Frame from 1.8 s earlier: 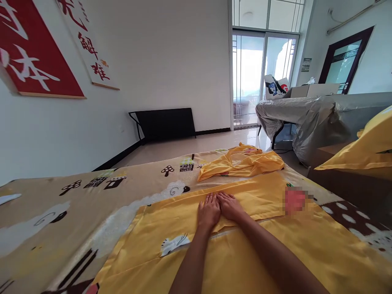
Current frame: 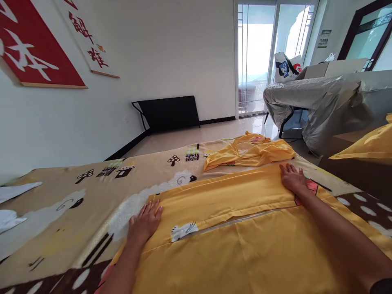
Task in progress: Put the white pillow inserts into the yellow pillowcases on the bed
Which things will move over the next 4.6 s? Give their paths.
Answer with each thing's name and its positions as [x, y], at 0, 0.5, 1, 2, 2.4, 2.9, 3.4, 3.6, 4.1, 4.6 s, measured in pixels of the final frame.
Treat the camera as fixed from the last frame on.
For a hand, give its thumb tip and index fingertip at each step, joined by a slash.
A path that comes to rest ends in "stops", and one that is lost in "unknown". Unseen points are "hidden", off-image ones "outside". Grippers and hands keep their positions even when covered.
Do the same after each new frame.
yellow pillowcase with carrot print and zipper: [236, 233] [236, 233] [236, 233] [236, 233] [236, 233] [253, 226] [245, 228] [245, 228] [238, 231] [237, 232]
left hand: [158, 209]/[156, 202] [206, 206]/[205, 196] [140, 240]/[150, 222] [210, 231]/[212, 215] [202, 226]/[201, 213] [237, 216]/[236, 203] [237, 208]/[230, 191] [234, 203]/[226, 188] [231, 197]/[220, 184] [225, 190]/[212, 180]
right hand: [284, 173]/[283, 165] [241, 196]/[239, 187] [293, 188]/[287, 178] [237, 235]/[230, 215] [237, 252]/[229, 227] [239, 255]/[231, 232] [233, 262]/[238, 246] [231, 261]/[236, 247] [235, 243]/[234, 236] outside/[237, 276]

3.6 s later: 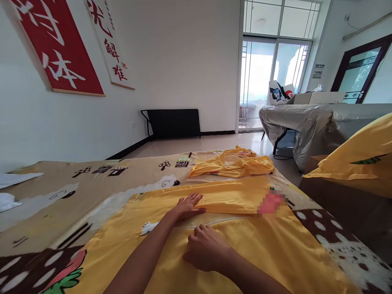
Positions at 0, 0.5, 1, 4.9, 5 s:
yellow pillowcase with carrot print and zipper: [214, 237] [207, 240] [205, 240] [200, 264] [200, 264]
white pillow insert: [7, 202] [7, 202] [7, 202] [37, 72] [62, 47]
left hand: [205, 209]/[203, 195] [204, 204]/[199, 192] [201, 197]/[192, 187] unknown
right hand: [183, 257]/[194, 248] [193, 244]/[195, 238] [183, 287]/[187, 273] [160, 196]/[160, 159] [173, 182]/[179, 158]

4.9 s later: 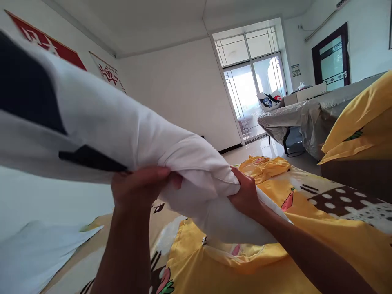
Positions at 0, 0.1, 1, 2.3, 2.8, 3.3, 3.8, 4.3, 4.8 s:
yellow pillowcase with carrot print and zipper: [257, 257] [257, 257] [257, 257] [257, 257] [257, 257] [257, 257] [257, 257] [214, 250] [226, 256]
white pillow insert: [141, 147] [151, 130] [259, 159] [204, 186] [233, 189] [233, 190] [224, 191] [222, 195] [234, 191]
left hand: [170, 168]/[163, 183] [186, 149]/[187, 164] unknown
right hand: [227, 187]/[221, 169] [231, 178]/[229, 166] [266, 163]/[272, 158] [249, 181]/[251, 173] [251, 184]/[244, 166] [220, 199]/[217, 190] [192, 195]/[188, 199] [232, 235]/[220, 221] [232, 232]/[225, 229]

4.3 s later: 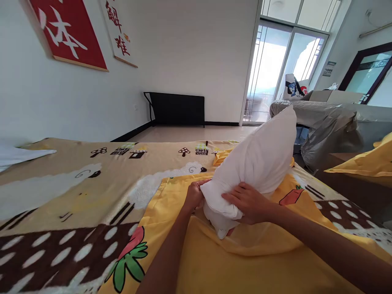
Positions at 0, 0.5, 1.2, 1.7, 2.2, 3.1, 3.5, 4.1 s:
yellow pillowcase with carrot print and zipper: [233, 243] [232, 248] [242, 255] stops
white pillow insert: [251, 171] [263, 171] [262, 160] [311, 193] [302, 203] [306, 202] [305, 196] [294, 180]
left hand: [210, 188]/[214, 183] [210, 190]/[212, 184] [226, 183]/[227, 180] [228, 218]/[224, 213] [228, 207]/[223, 186] [222, 182]/[221, 181] [212, 176]/[210, 179] [215, 177]/[207, 186]
right hand: [233, 216]/[222, 197] [231, 212]/[222, 206] [221, 177]/[225, 179] [232, 184]/[231, 187] [230, 183]/[224, 185] [232, 201]/[225, 183] [216, 207]/[214, 179] [220, 200]/[219, 182]

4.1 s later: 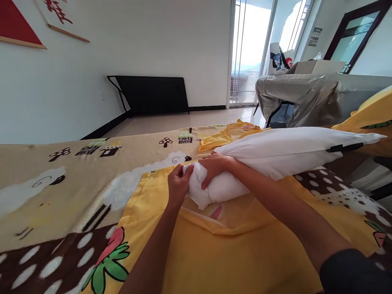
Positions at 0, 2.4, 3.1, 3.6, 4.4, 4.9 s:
yellow pillowcase with carrot print and zipper: [224, 237] [221, 243] [229, 251] [232, 252] [242, 249] [242, 250]
white pillow insert: [276, 159] [276, 174] [280, 175] [282, 175] [287, 173] [287, 173]
left hand: [194, 167]/[186, 177] [188, 191]/[184, 189] [190, 173]/[179, 183] [197, 178]/[193, 184] [186, 181]/[188, 177] [180, 188]/[179, 187]
right hand: [203, 189]/[201, 170] [200, 202]/[206, 183] [197, 212]/[206, 190] [199, 206]/[202, 185] [198, 203]/[200, 181] [200, 203]/[199, 181]

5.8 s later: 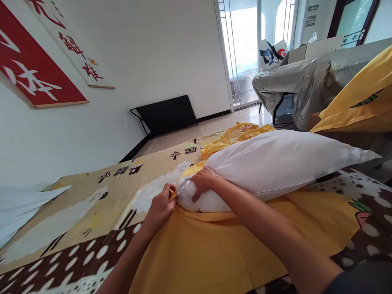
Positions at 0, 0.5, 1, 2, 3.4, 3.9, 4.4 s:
yellow pillowcase with carrot print and zipper: [224, 237] [222, 235] [220, 237] [184, 257] [174, 247] [168, 253] [172, 248]
white pillow insert: [276, 166] [277, 166] [279, 166] [275, 183] hidden [286, 183] hidden
left hand: [177, 197]/[175, 193] [178, 175]/[174, 177] [187, 171]/[183, 176] [185, 200]/[184, 205] [184, 178]/[187, 177] [176, 176]/[181, 169] [210, 162]/[211, 161]
right hand: [196, 201]/[195, 184] [195, 196]/[196, 185] [194, 197]/[193, 184] [212, 172]/[212, 161] unknown

